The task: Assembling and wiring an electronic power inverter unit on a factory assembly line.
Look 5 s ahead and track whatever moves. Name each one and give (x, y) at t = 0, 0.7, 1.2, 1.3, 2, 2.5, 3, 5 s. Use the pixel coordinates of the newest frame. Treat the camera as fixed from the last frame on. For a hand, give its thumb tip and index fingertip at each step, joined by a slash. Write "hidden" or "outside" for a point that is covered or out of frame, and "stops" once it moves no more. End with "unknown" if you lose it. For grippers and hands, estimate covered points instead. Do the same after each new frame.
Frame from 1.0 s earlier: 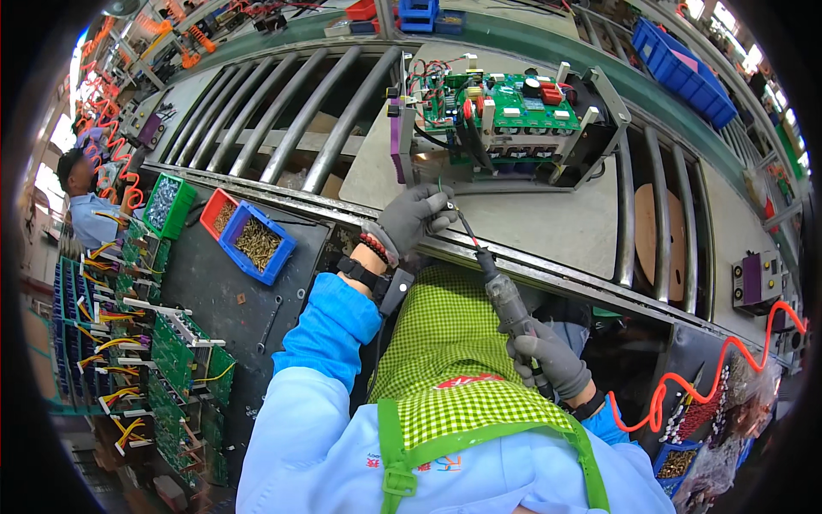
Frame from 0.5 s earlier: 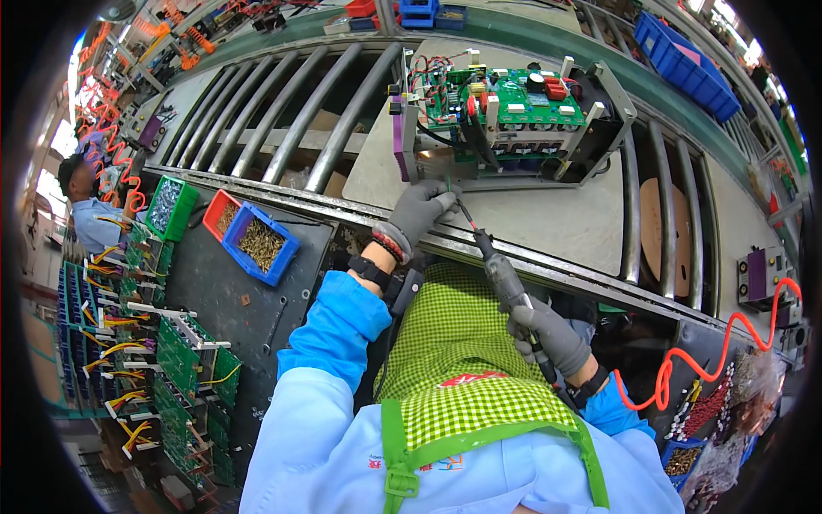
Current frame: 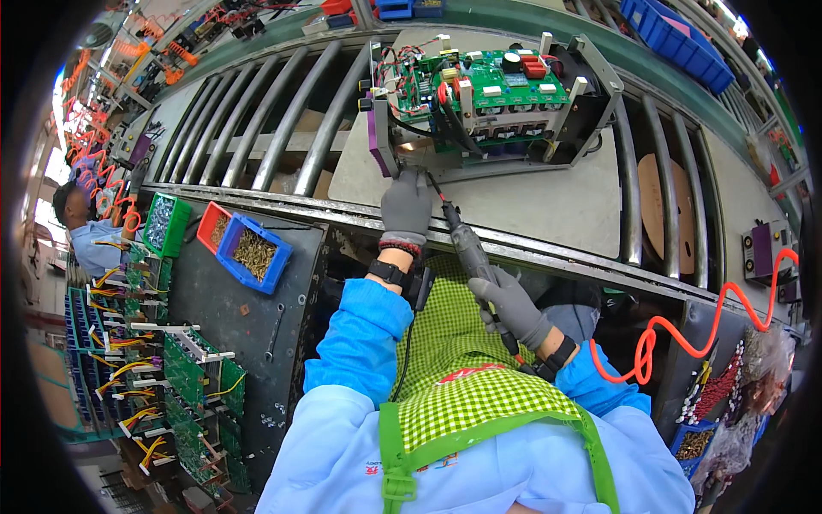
pneumatic screwdriver with orange hose: (473, 257) (458, 261) (461, 260) (459, 260) (452, 266) (461, 262) (648, 325) hidden
flat grey pallet board: (501, 190) (501, 190) (501, 190) (501, 190) (501, 190) (501, 190) (501, 190) (666, 214)
left hand: (422, 177)/(416, 177) (420, 174)/(414, 173) (424, 181)/(421, 178) (421, 183)/(419, 180) (425, 182)/(424, 176) (447, 171)/(447, 170) (411, 179)/(385, 159) (503, 244)/(492, 205)
right hand: (473, 283)/(474, 283) (461, 280)/(456, 284) (469, 277)/(451, 284) (467, 280)/(451, 288) (455, 286)/(446, 290) (475, 271)/(464, 279) (647, 365)/(644, 311) (603, 206)/(612, 184)

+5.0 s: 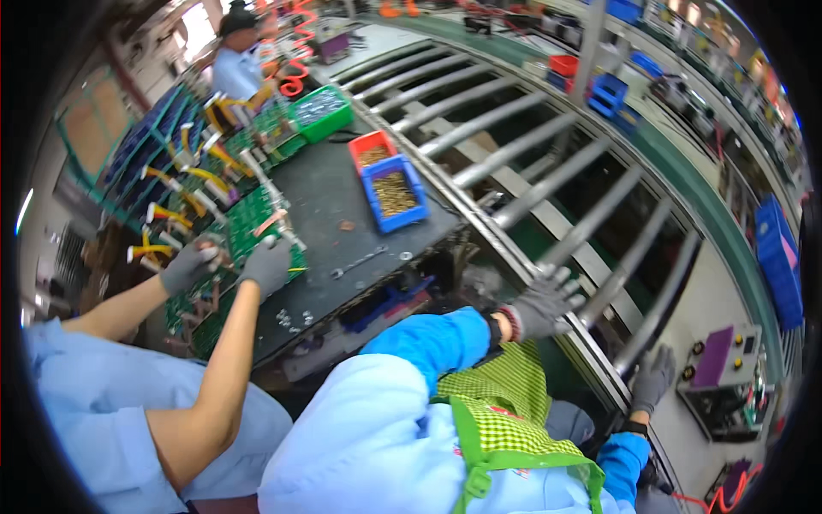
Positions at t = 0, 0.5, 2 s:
flat grey pallet board: (687, 392) (671, 395) (671, 395)
left hand: (566, 331)/(579, 298) (567, 335)/(581, 301) (342, 287)/(337, 275)
right hand: (647, 358)/(664, 347) (620, 355)/(637, 341) (526, 319)/(528, 296)

